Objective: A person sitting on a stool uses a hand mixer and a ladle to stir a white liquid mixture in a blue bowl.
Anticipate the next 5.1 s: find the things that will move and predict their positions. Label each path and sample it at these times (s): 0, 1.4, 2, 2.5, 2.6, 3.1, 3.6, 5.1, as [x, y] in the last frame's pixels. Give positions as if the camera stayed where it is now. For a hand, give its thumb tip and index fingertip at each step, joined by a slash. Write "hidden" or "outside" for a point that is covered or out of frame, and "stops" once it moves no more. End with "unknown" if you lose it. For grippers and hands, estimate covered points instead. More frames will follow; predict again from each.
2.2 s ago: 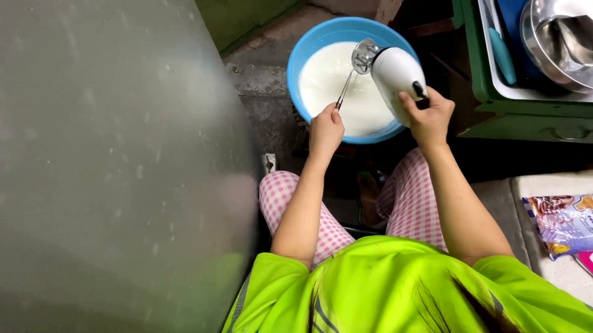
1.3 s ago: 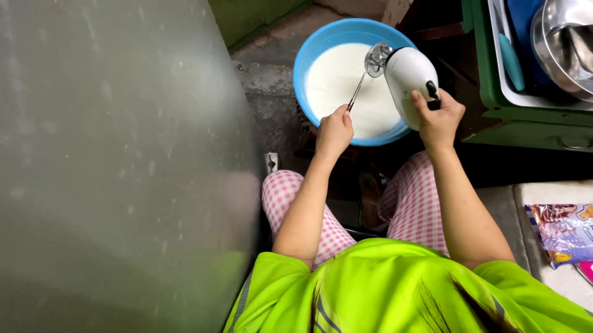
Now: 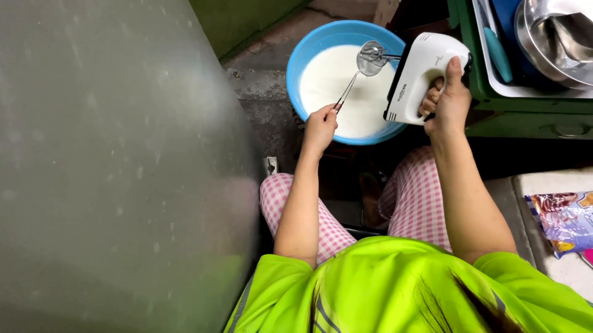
white electric hand mixer: [422, 73] [412, 74] [410, 76] [407, 77] [406, 78] [397, 81] [405, 79] [410, 79]
metal strainer ladle: [358, 73] [352, 69] [354, 69] [351, 64] stops
right hand: [457, 57]/[442, 89] [437, 59]/[436, 89] [428, 60]/[433, 91] [458, 62]/[434, 86] [454, 64]/[433, 88] [444, 65]/[424, 92] [449, 61]/[428, 88] [455, 61]/[436, 89]

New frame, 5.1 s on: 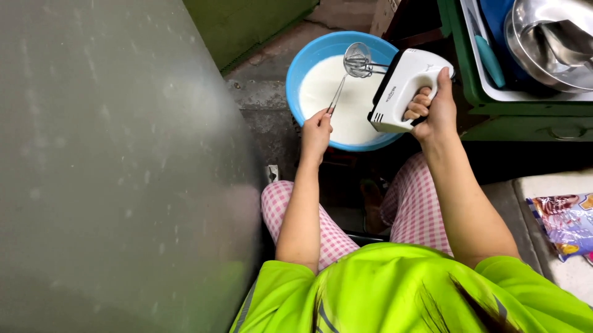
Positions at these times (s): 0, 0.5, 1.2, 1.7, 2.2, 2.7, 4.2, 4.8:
white electric hand mixer: [404, 86] [401, 112] [406, 107] [410, 105] [423, 103] [429, 97] [429, 88] [425, 89]
metal strainer ladle: [346, 76] [339, 99] [339, 102] [319, 101] [367, 121] [364, 85] stops
left hand: [326, 115]/[331, 109] [322, 124]/[326, 123] [326, 124]/[330, 123] [326, 131]/[321, 128] [352, 136]/[357, 141] [343, 120]/[348, 116] [339, 117]/[348, 112] [337, 119]/[342, 113]
right hand: [447, 67]/[429, 94] [427, 92]/[417, 112] [428, 91]/[420, 112] [428, 91]/[423, 112] [442, 90]/[436, 109] [451, 89]/[442, 110] [455, 76]/[449, 102] [451, 78]/[446, 103]

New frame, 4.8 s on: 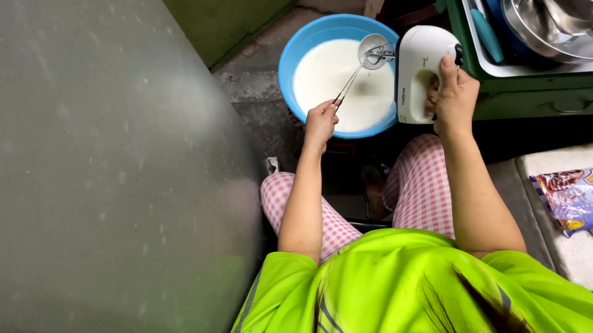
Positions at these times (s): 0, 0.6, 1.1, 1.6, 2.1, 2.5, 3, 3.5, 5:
white electric hand mixer: [421, 69] [418, 74] [429, 71] [415, 73] [421, 77] [432, 79] [440, 73] [442, 71] [426, 74]
metal strainer ladle: [360, 67] [358, 69] [371, 69] [362, 67] [317, 73] [348, 78] [374, 78] [310, 73] [331, 76]
left hand: [332, 106]/[337, 100] [332, 107]/[338, 101] [336, 108]/[345, 102] [332, 107]/[340, 101] [315, 103]/[313, 98] [344, 102]/[344, 98] [346, 103]/[356, 102] [317, 109]/[311, 96] [324, 106]/[330, 104]
right hand: [447, 56]/[443, 83] [444, 57]/[446, 87] [452, 55]/[444, 84] [436, 66]/[432, 90] [443, 62]/[436, 89] [454, 68]/[448, 92] [467, 62]/[467, 95] [469, 61]/[468, 93] [446, 66]/[454, 97]

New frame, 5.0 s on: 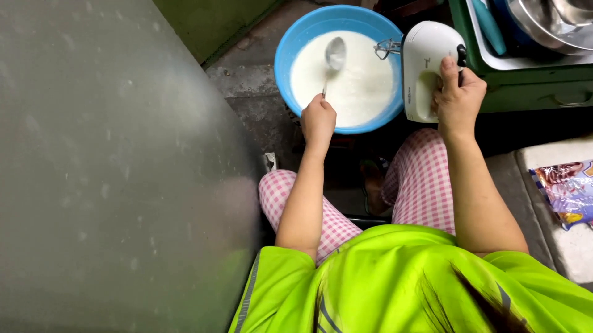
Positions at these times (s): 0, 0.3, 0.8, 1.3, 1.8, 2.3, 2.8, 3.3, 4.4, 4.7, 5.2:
white electric hand mixer: [426, 68] [422, 72] [427, 71] [434, 66] [423, 72] [433, 70] [436, 69] [435, 68] [435, 70] [427, 75] [433, 88]
metal strainer ladle: [329, 70] [310, 84] [359, 107] [356, 76] [308, 62] [355, 94] [362, 63] [314, 68] [360, 83] [307, 62] [310, 82]
left hand: [321, 101]/[328, 99] [316, 113]/[312, 108] [336, 121]/[344, 122] [328, 108]/[332, 102] [313, 98]/[308, 86] [342, 108]/[346, 114] [335, 93]/[343, 90] [313, 98]/[313, 89] [331, 108]/[338, 107] [307, 103]/[305, 83] [318, 107]/[315, 107]
right hand: [448, 59]/[456, 91] [444, 61]/[457, 94] [449, 59]/[456, 90] [457, 57]/[463, 90] [447, 62]/[456, 95] [457, 60]/[462, 92] [462, 60]/[466, 93] [458, 58]/[465, 93] [457, 61]/[464, 94] [448, 65]/[457, 98] [452, 76]/[447, 103]

